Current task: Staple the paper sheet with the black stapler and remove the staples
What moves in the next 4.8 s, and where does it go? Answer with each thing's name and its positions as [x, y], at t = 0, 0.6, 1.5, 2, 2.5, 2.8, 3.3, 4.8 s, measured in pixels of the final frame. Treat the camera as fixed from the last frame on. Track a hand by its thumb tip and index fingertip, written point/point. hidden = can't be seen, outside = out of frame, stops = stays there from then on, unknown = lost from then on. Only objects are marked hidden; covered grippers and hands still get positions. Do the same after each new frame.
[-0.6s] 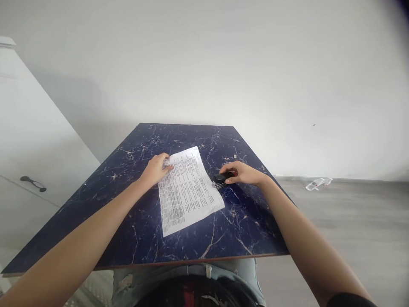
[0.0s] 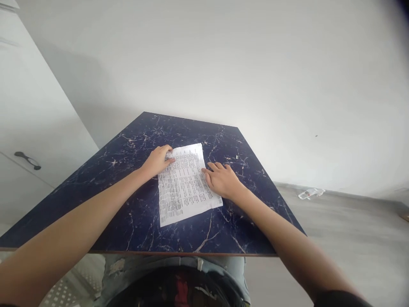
black stapler: [225, 175] [227, 172] [234, 178] [238, 181] [174, 169] [162, 168] [199, 174] [190, 160]
printed paper sheet: [186, 182] [186, 186] [229, 199] [233, 198] [162, 190] [149, 190] [189, 193] [186, 188]
left hand: [174, 160]/[173, 154] [173, 161]/[172, 153] [177, 159]/[178, 160] [172, 155]/[176, 160] [122, 133]/[128, 136] [119, 136]/[128, 140] [169, 155]/[174, 155] [171, 144]/[180, 149]
right hand: [203, 176]/[201, 174] [230, 182]/[233, 179] [231, 183]/[235, 182] [222, 163]/[222, 155] [161, 153]/[164, 145] [151, 152]/[147, 145] [187, 170]/[178, 164] [199, 171]/[189, 168]

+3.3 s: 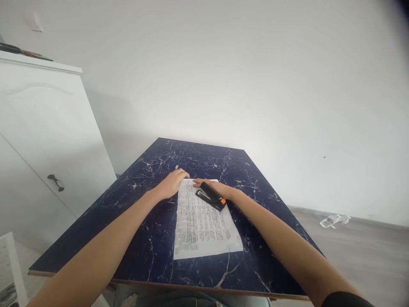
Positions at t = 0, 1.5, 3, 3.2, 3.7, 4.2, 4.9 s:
black stapler: [212, 196] [204, 183] [208, 190] stops
left hand: [184, 178]/[189, 178] [187, 168]/[195, 172] [204, 191]/[200, 196] [205, 194]/[201, 199] [172, 170]/[172, 166] [174, 174]/[176, 169] [172, 173]/[174, 174]
right hand: [201, 193]/[192, 187] [214, 195]/[204, 191] [212, 191]/[209, 183] [210, 195]/[205, 196] [266, 176]/[263, 176] [247, 181]/[245, 181] [243, 182]/[241, 182]

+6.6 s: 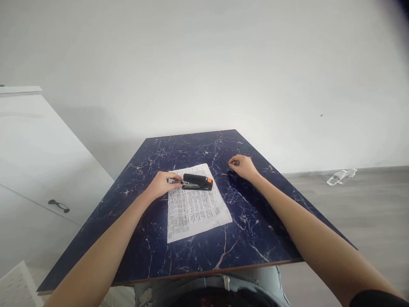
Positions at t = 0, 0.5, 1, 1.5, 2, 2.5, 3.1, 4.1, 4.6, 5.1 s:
black stapler: [197, 182] [197, 182] [197, 182] [197, 182] [197, 182] [197, 182] [200, 183] [219, 166] [222, 168] [215, 188]
left hand: [182, 185]/[183, 181] [181, 185]/[183, 182] [178, 183]/[181, 181] [180, 184]/[181, 183] [177, 185]/[177, 186] [188, 185]/[189, 179] [182, 190]/[185, 183] [189, 182]/[187, 171] [185, 182]/[187, 174] [181, 180]/[183, 173]
right hand: [232, 165]/[229, 165] [231, 165]/[229, 166] [231, 166]/[229, 166] [231, 166]/[228, 166] [230, 166]/[228, 167] [201, 184]/[199, 178] [205, 185]/[200, 180] [222, 165]/[221, 161] [224, 170]/[221, 165] [211, 188]/[206, 183]

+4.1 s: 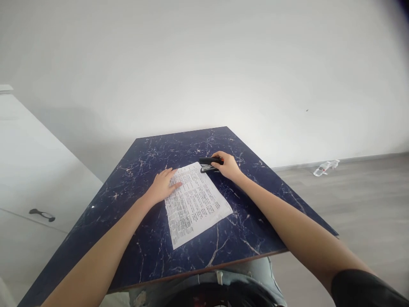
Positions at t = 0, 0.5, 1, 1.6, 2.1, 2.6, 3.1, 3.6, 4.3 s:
black stapler: [211, 164] [215, 166] [207, 186] [213, 184] [215, 179] [187, 185] [235, 185] [229, 183] [163, 189]
printed paper sheet: [194, 203] [190, 201] [185, 199] [182, 196] [182, 196] [186, 205] [232, 200] [225, 202] [159, 211]
left hand: [182, 182]/[180, 170] [177, 182]/[179, 174] [173, 180]/[175, 173] [171, 179]/[173, 172] [171, 179]/[173, 173] [168, 174]/[173, 171] [167, 173]/[171, 173] [161, 170]/[167, 170] [129, 168]/[139, 169]
right hand: [213, 163]/[212, 159] [216, 167]/[213, 162] [202, 186]/[198, 181] [186, 194]/[186, 190] [220, 184]/[221, 183] [187, 191]/[191, 188] [237, 185]/[238, 185] [207, 171]/[208, 162] [151, 185]/[140, 181]

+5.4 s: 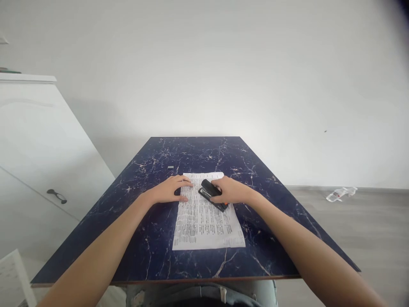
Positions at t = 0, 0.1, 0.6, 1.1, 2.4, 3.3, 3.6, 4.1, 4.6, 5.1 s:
black stapler: [213, 194] [206, 182] [204, 187] stops
small strip of metal staples: [171, 167] [171, 167] [171, 167] [171, 167] [171, 167] [171, 170] [171, 171] [181, 176] [183, 180] hidden
left hand: [188, 199]/[195, 186] [188, 196]/[193, 184] [186, 194]/[190, 182] [185, 197]/[190, 182] [188, 176]/[186, 175] [170, 173]/[174, 173] [172, 173]/[175, 171] [186, 179]/[186, 176] [188, 183]/[189, 181] [187, 183]/[189, 183]
right hand: [209, 199]/[215, 193] [207, 189]/[211, 188] [215, 183]/[207, 185] [206, 192]/[204, 189] [199, 188]/[201, 177] [237, 164]/[235, 164] [237, 166]/[233, 165] [235, 169]/[230, 167] [233, 170]/[227, 169] [233, 170]/[227, 169]

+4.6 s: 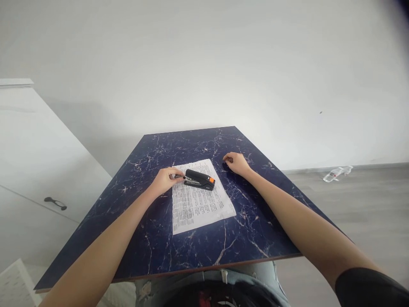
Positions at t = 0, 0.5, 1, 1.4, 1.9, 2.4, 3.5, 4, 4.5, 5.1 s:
black stapler: [199, 180] [199, 180] [199, 180] [197, 182] [197, 184] [207, 168] [210, 187] [212, 190] [218, 185] [223, 179]
printed paper sheet: [199, 195] [199, 195] [199, 195] [199, 195] [199, 195] [201, 199] [188, 197] [181, 192] stops
left hand: [184, 179]/[185, 176] [183, 178]/[185, 179] [177, 179]/[179, 179] [184, 184]/[182, 185] [189, 186]/[187, 181] [186, 176]/[181, 167] [174, 171]/[178, 165] [191, 196]/[198, 181] stops
right hand: [229, 162]/[223, 161] [228, 162]/[223, 161] [211, 164]/[208, 163] [195, 183]/[192, 179] [194, 183]/[190, 178] [207, 167]/[203, 162] [206, 194]/[200, 189] [212, 157]/[201, 158] [189, 193]/[182, 183] [224, 183]/[223, 180]

